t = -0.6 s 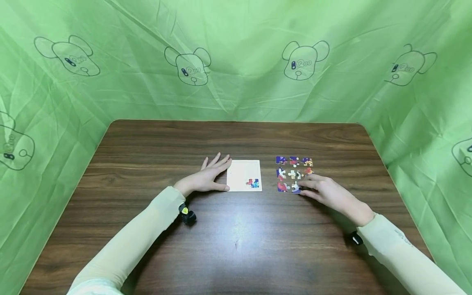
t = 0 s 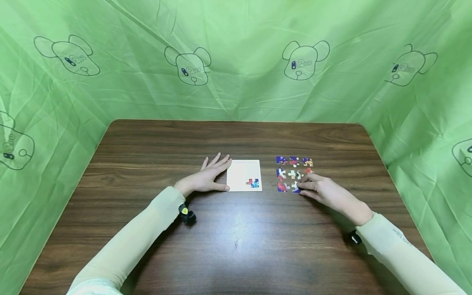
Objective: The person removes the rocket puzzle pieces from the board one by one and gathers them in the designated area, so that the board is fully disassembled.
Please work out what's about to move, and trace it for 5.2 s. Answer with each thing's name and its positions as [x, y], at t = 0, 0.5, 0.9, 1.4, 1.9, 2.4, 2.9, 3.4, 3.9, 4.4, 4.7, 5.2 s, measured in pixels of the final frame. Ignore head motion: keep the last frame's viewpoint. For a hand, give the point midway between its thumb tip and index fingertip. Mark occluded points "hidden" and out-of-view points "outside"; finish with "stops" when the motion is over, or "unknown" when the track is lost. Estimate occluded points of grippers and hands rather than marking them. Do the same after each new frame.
red and blue puzzle piece: [253, 183] [253, 183] [253, 183] [253, 183] [253, 183] [253, 183] [252, 184] [252, 183] [252, 183] [254, 183] [262, 185] [279, 185]
right hand: [300, 190] [300, 189] [300, 189] [283, 187] [260, 186] [254, 187] [255, 187] [252, 188] [252, 188] [254, 186] [262, 186] [281, 186]

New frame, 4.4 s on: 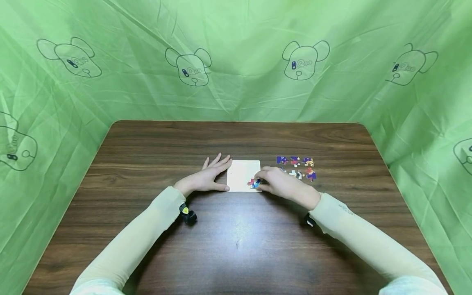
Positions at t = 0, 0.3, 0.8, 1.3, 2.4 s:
red and blue puzzle piece: [254, 183] [262, 185] [280, 185] [300, 185] [313, 189]
right hand: [255, 186] [263, 186] [282, 186] [303, 187] [318, 190]

